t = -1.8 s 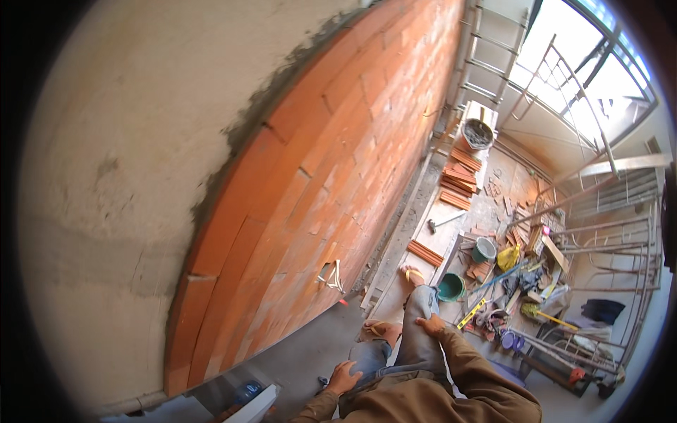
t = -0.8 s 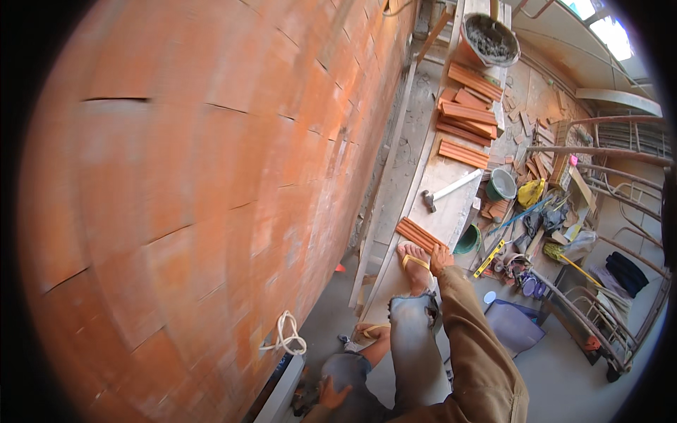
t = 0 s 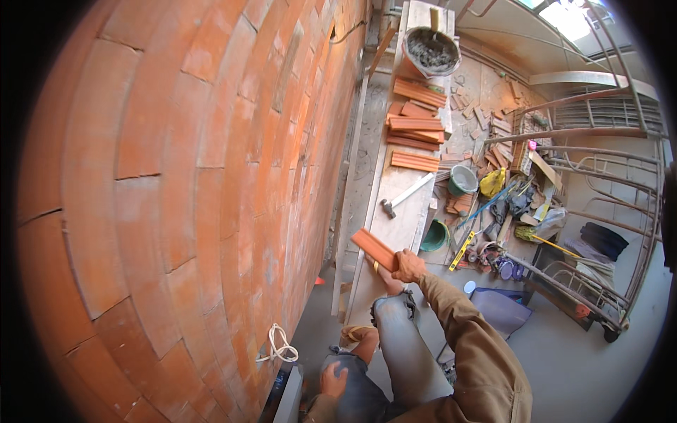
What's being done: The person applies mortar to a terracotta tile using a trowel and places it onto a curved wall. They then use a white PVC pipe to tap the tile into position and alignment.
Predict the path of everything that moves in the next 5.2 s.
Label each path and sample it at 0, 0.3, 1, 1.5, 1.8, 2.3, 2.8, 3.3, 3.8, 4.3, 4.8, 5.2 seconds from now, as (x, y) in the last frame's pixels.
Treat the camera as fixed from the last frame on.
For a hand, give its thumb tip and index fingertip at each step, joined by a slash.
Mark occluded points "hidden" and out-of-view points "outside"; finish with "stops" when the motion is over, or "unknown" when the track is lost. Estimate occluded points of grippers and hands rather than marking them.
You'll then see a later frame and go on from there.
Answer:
ribbed terracotta tile: (376, 250) (351, 310) (340, 350) (342, 288) (340, 300) (337, 320) (327, 331) (328, 369) (331, 382) (346, 366) (347, 342) (344, 339)
mortar bucket: (429, 54) (429, 54) (429, 54) (429, 54) (429, 54) (432, 55) (465, 111) (445, 226) (411, 232) (403, 213) (397, 215) (397, 215)
trowel with wooden handle: (434, 29) (434, 29) (434, 29) (434, 29) (434, 29) (434, 29) (434, 29) (434, 29) (434, 29) (434, 29) (430, 226) (426, 220)
left hand: (346, 369)/(339, 363) (305, 334)/(313, 329) (316, 355)/(321, 350) (328, 311)/(330, 315) (328, 318)/(331, 324) (321, 341)/(324, 347) (314, 352)/(318, 351) (316, 389)/(320, 389) (321, 400)/(322, 406) (334, 386)/(338, 390) (335, 364)/(339, 367) (335, 360)/(338, 362)
right hand: (394, 276)/(399, 257) (391, 322)/(377, 295) (381, 337)/(361, 324) (410, 145)/(415, 128) (423, 97)/(429, 79) (442, 54)/(448, 58) (474, 104)/(481, 112) (468, 201)/(465, 202) (423, 222)/(422, 223) (411, 213)/(410, 214) (441, 230)/(444, 225) (432, 237)/(433, 232)

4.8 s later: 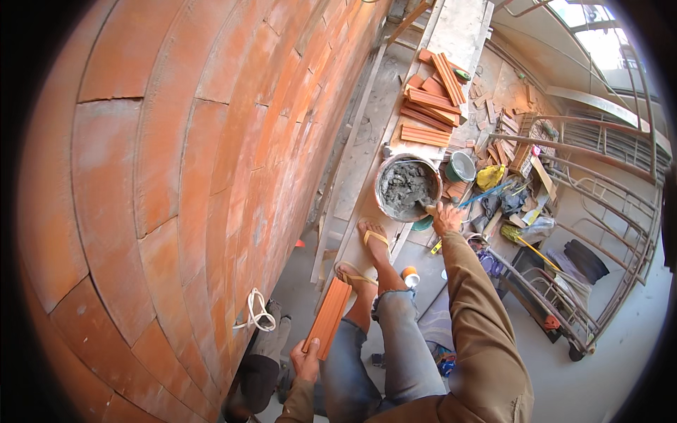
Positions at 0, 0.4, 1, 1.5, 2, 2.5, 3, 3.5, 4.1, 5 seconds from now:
ribbed terracotta tile: (329, 317) (327, 314) (314, 322) (328, 315) (327, 312) (327, 312) (332, 302) (333, 294) (330, 295) (336, 306)
trowel with wooden handle: (425, 206) (424, 200) (410, 200) (412, 206) (431, 186) (418, 192) (416, 195) (412, 202) (413, 195) (391, 194)
left hand: (315, 340)/(318, 343) (314, 336)/(317, 338) (302, 342)/(305, 342) (317, 337)/(320, 340) (316, 333)/(319, 335) (317, 333)/(320, 335) (320, 322)/(323, 324) (324, 316)/(325, 315) (321, 318)/(324, 319) (325, 327)/(328, 328)
right hand: (437, 213)/(441, 208) (431, 219)/(432, 214) (413, 216)/(415, 207) (415, 222)/(420, 216) (434, 207)/(439, 206) (423, 207)/(424, 206) (423, 204)/(427, 206) (417, 212)/(419, 213) (417, 211)/(421, 215) (389, 211)/(393, 211)

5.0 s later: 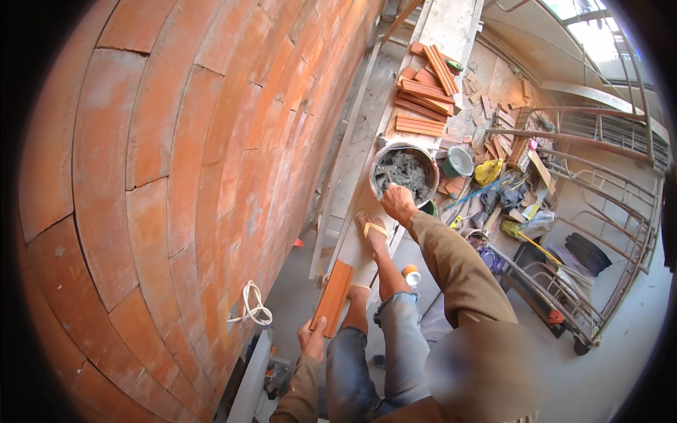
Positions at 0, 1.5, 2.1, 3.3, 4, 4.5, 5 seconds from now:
ribbed terracotta tile: (333, 297) (324, 290) (326, 287) (336, 261) (339, 251) (349, 249) (381, 226)
trowel with wooden handle: (388, 184) (422, 184) (408, 198) (424, 190) (404, 196) (408, 198) (414, 210)
left hand: (322, 320)/(325, 321) (314, 311)/(317, 311) (315, 309)/(319, 310) (329, 289)/(329, 283) (330, 277)/(330, 272) (338, 273)/(342, 269) (374, 245)/(379, 242)
right hand: (386, 200)/(390, 200) (426, 193)/(428, 197) (416, 198)/(407, 201) (418, 201)/(423, 202) (416, 206)/(415, 205) (410, 208)/(418, 210) (413, 246)/(420, 235)

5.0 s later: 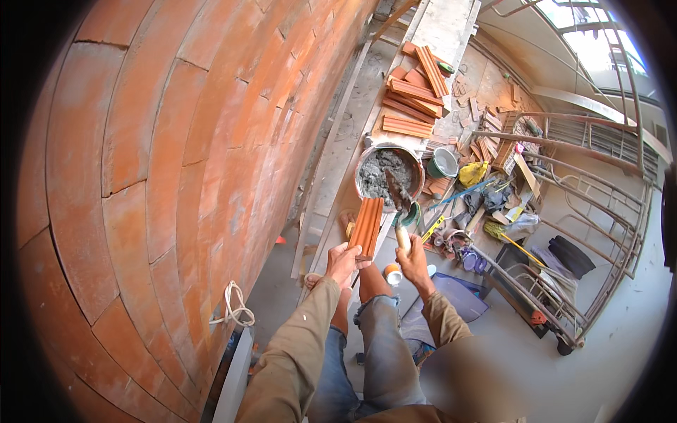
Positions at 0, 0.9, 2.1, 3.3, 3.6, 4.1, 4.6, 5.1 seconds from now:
ribbed terracotta tile: (366, 227) (378, 221) (332, 201) (338, 209) (361, 196) (376, 192) (365, 193) (369, 197)
trowel with wooden handle: (400, 211) (398, 233) (423, 219) (399, 214) (402, 220) (399, 227) (415, 229) (408, 223)
left hand: (358, 247)/(364, 244) (363, 234)/(370, 233) (319, 234)/(322, 224) (333, 241)/(330, 229) (353, 229)/(346, 216) (366, 225)/(361, 210) (346, 226)/(345, 209) (348, 231)/(349, 213)
right hand: (398, 248)/(406, 237) (406, 269)/(411, 256) (429, 238)/(433, 243) (404, 231)/(407, 229) (399, 253)/(410, 239) (397, 273)/(410, 251) (425, 268)/(417, 255) (427, 250)/(417, 259)

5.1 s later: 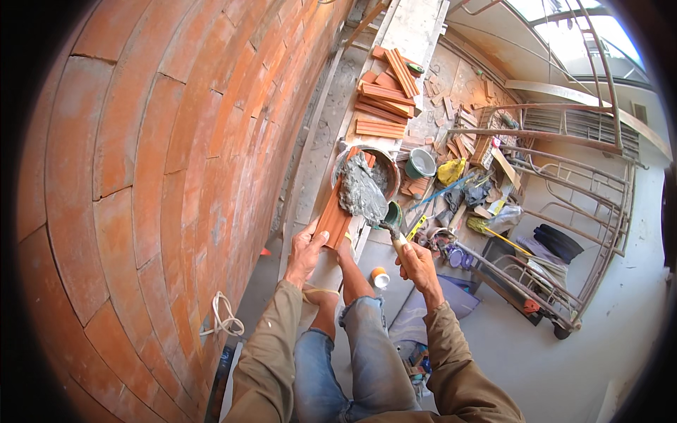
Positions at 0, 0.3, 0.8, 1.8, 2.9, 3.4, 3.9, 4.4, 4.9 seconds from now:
ribbed terracotta tile: (344, 199) (337, 199) (340, 195) (323, 197) (303, 230) (322, 211) (347, 184) (357, 185) (354, 187)
trowel with wooden handle: (385, 221) (392, 227) (362, 243) (370, 234) (368, 196) (378, 209) (390, 225) (371, 234) (374, 261)
left hand: (326, 234)/(326, 216) (320, 233)/(318, 215) (326, 227)/(325, 212) (314, 233)/(314, 220) (295, 264)/(295, 251) (314, 241)/(313, 228) (345, 218)/(339, 200) (352, 218)/(351, 200) (344, 223)/(345, 206)
right hand: (405, 245)/(397, 256) (414, 253)/(403, 260) (389, 268)/(376, 277) (375, 263)/(381, 255) (380, 206)/(382, 205) (392, 221)/(397, 222) (387, 262)/(398, 249) (364, 278)/(381, 265) (367, 291)/(383, 280)

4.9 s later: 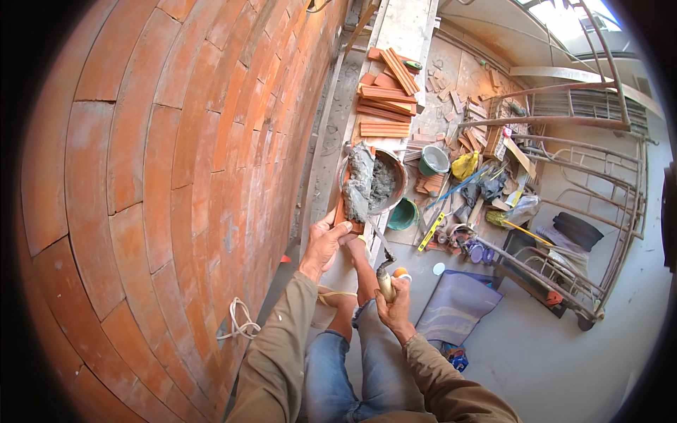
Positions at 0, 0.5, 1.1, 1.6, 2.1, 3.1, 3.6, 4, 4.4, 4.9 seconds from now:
ribbed terracotta tile: (357, 188) (348, 207) (343, 221) (344, 228) (343, 232) (340, 221) (345, 207) (344, 205) (343, 212) (343, 221)
trowel with wooden handle: (384, 260) (396, 232) (390, 227) (403, 217) (392, 220) (384, 238) (383, 245) (393, 242) (392, 206) (389, 213)
left hand: (348, 224)/(350, 207) (336, 243)/(334, 223) (325, 254)/(326, 234) (323, 264)/(324, 243) (324, 266)/(326, 244) (332, 245)/(336, 231) (340, 230)/(344, 220) (336, 228)/(339, 219) (335, 232)/(339, 227) (331, 243)/(335, 235)
right hand: (379, 291)/(393, 278) (393, 272)/(404, 259) (397, 272)/(405, 255) (406, 251)/(416, 239) (398, 250)/(406, 240) (401, 263)/(404, 252) (404, 271)/(403, 261) (413, 266)/(409, 262) (395, 232)/(400, 222) (399, 236)/(400, 227)

